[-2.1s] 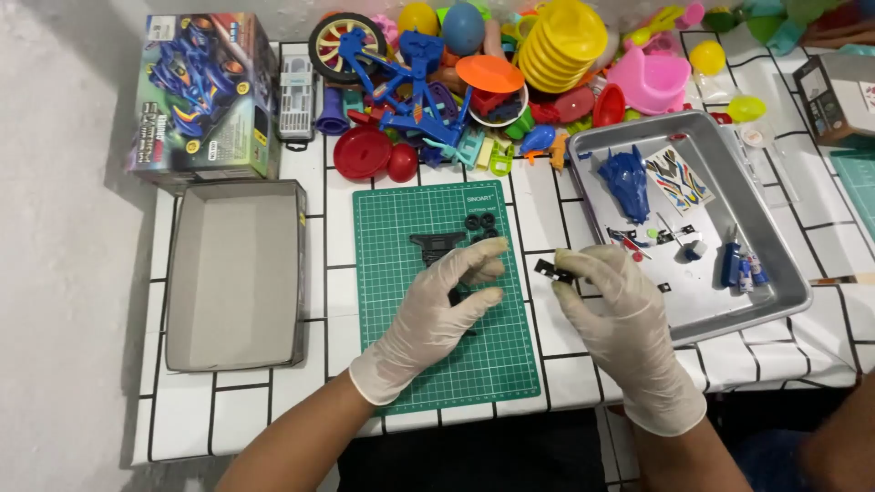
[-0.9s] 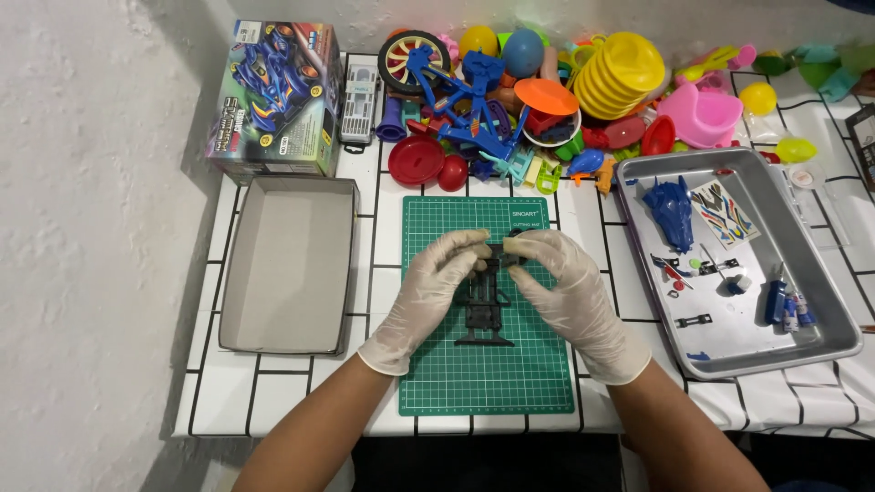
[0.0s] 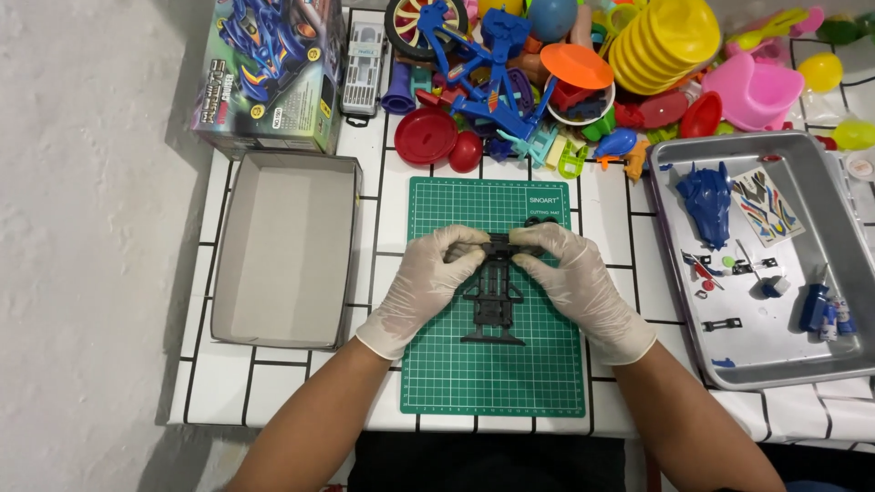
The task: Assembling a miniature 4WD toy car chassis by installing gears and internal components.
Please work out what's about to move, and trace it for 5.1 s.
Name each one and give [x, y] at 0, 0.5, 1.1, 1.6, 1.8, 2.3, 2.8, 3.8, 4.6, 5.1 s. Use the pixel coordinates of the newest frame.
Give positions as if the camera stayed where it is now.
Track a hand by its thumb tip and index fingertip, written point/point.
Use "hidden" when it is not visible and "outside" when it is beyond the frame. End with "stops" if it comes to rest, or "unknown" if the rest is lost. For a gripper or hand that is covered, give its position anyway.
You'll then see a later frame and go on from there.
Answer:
left hand: [487, 255]/[491, 237] [481, 252]/[485, 239] [479, 256]/[481, 245] [479, 255]/[479, 245] [479, 255]/[477, 245] [477, 260]/[476, 248] [477, 254]/[471, 249] [490, 245]/[469, 271] [500, 242]/[489, 246] [493, 243]/[492, 241]

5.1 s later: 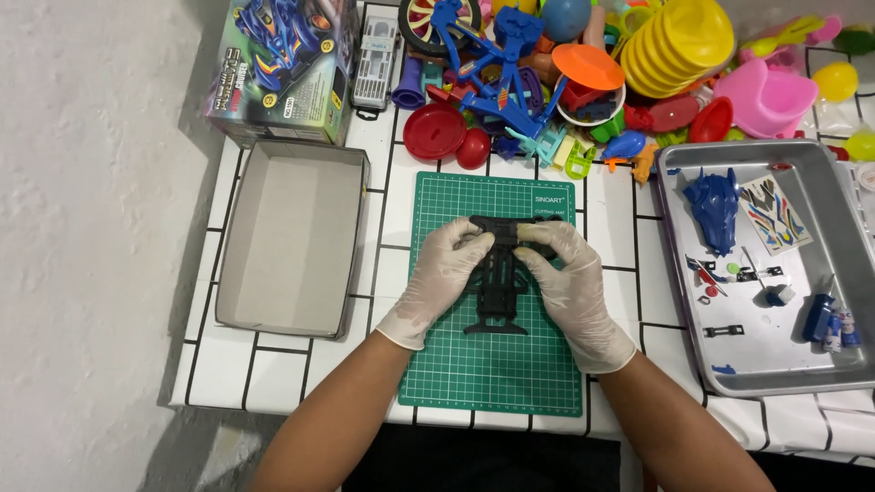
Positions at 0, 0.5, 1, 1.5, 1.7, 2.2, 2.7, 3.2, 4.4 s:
black toy car chassis: [499, 276] [506, 273] [504, 271] [510, 270] [512, 267] [517, 263] [524, 264] [512, 274] [496, 282]
left hand: [494, 240]/[494, 238] [497, 244]/[500, 235] [499, 244]/[499, 236] [502, 248]/[502, 240] [508, 241]/[507, 235] [509, 243]/[506, 241] [514, 251]/[516, 241] [509, 244]/[505, 241] [492, 256]/[490, 238]
right hand: [509, 252]/[515, 230] [517, 249]/[522, 231] [517, 247]/[522, 234] [527, 252]/[527, 241] [530, 256]/[531, 243] [533, 259]/[534, 245] [540, 267]/[544, 249] [531, 251]/[534, 239] [527, 260]/[555, 206]

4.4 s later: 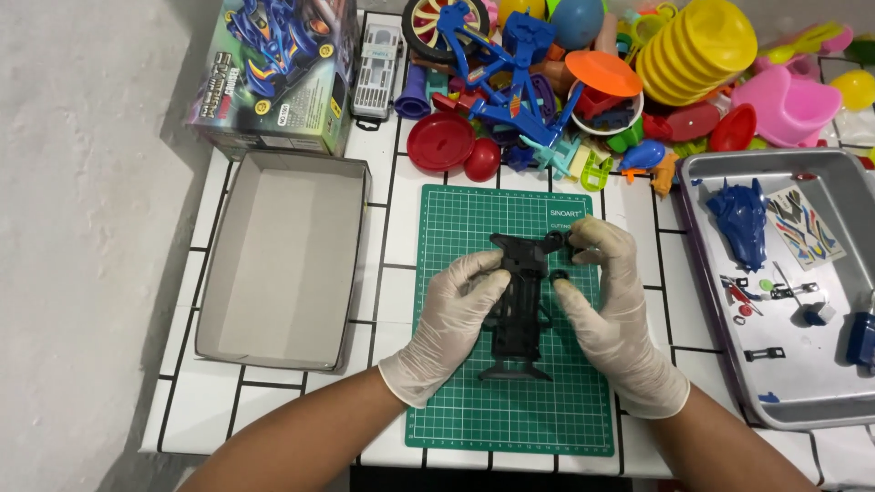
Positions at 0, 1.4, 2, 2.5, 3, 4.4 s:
black toy car chassis: [518, 306] [513, 317] [504, 304] [507, 307] [508, 307] [504, 289]
left hand: [513, 277]/[509, 257] [518, 271]/[518, 267] [501, 258]/[508, 256] [505, 260]/[508, 261] [502, 259]/[506, 260] [481, 244]/[494, 240]
right hand: [554, 282]/[584, 220] [557, 286]/[543, 250] [550, 289]/[538, 252] [542, 291]/[528, 259] [542, 287]/[538, 252] [536, 291]/[536, 265]

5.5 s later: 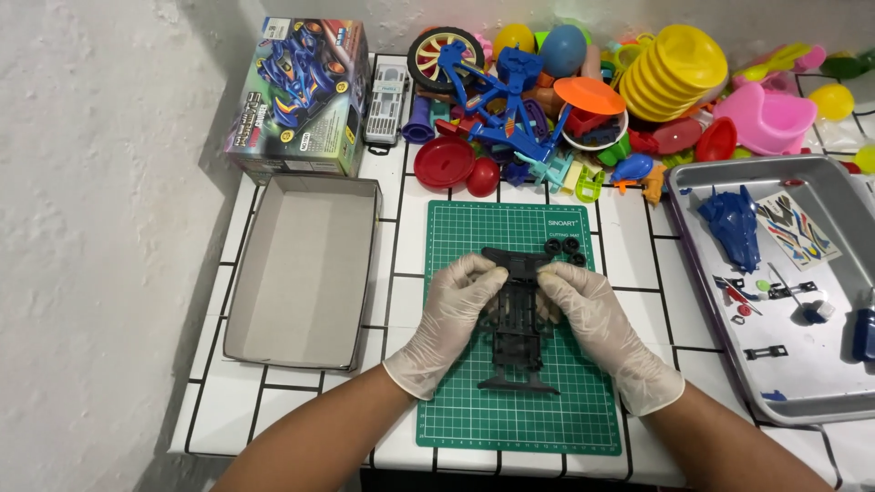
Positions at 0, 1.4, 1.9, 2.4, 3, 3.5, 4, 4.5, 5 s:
left hand: [507, 273]/[502, 281] [518, 287]/[514, 279] [514, 292]/[510, 279] [498, 267]/[505, 279] [503, 269]/[505, 281] [504, 269]/[506, 282] [494, 261]/[496, 274] stops
right hand: [541, 277]/[527, 284] [531, 280]/[529, 295] [529, 280]/[529, 296] [534, 276]/[529, 291] [532, 273]/[527, 284] [529, 270]/[523, 282] [596, 283]/[573, 276] [768, 289]/[765, 322] [782, 337]/[755, 319]

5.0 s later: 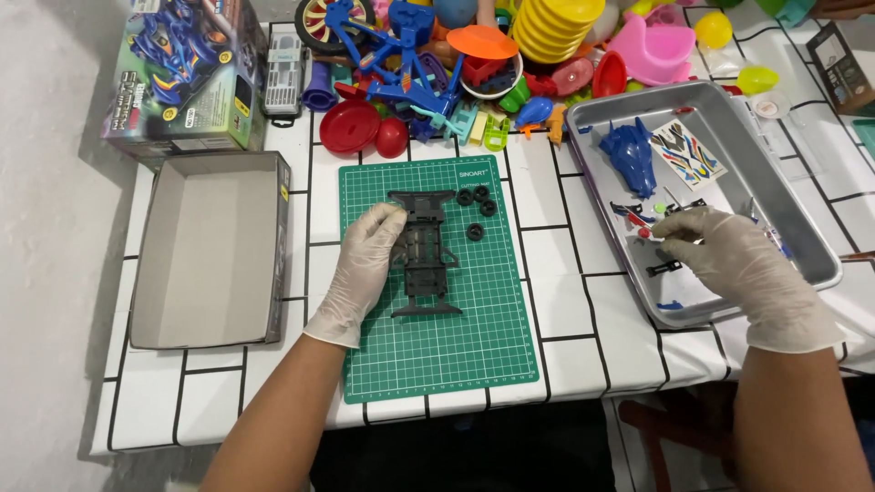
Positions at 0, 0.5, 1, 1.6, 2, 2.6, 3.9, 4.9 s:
small metal battery contact: [651, 215] [644, 228] [632, 214] [478, 190] [467, 199] [476, 216] hidden hidden
right hand: [672, 248]/[652, 236] [644, 242]/[637, 236] [646, 231]/[636, 203] [482, 195]/[471, 181] [473, 211]/[466, 194] [469, 229]/[472, 212] [430, 273]/[425, 266] [428, 265]/[425, 264]

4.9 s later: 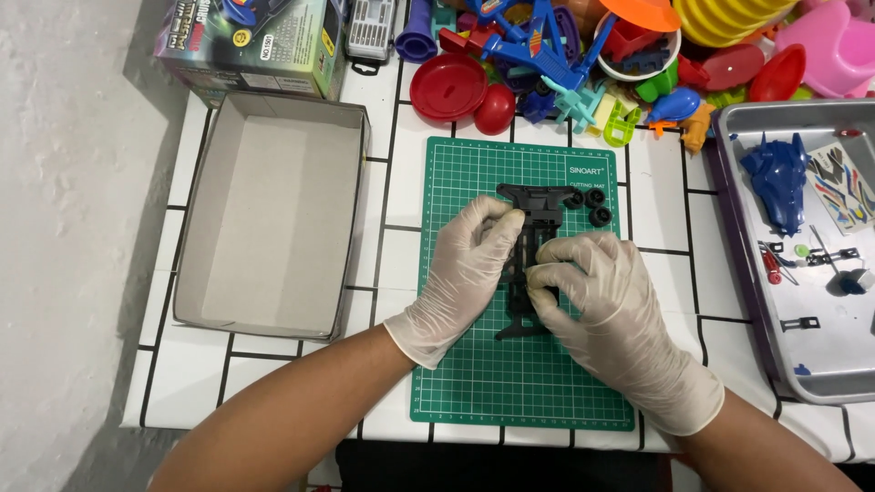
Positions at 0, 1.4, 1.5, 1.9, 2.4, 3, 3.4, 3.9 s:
right hand: [534, 283]/[535, 284] [532, 289]/[527, 272] [533, 288]/[530, 271] [533, 287]/[529, 268] [547, 281]/[535, 267] [580, 280]/[559, 265] [568, 251]/[566, 261] [566, 245]/[572, 266]

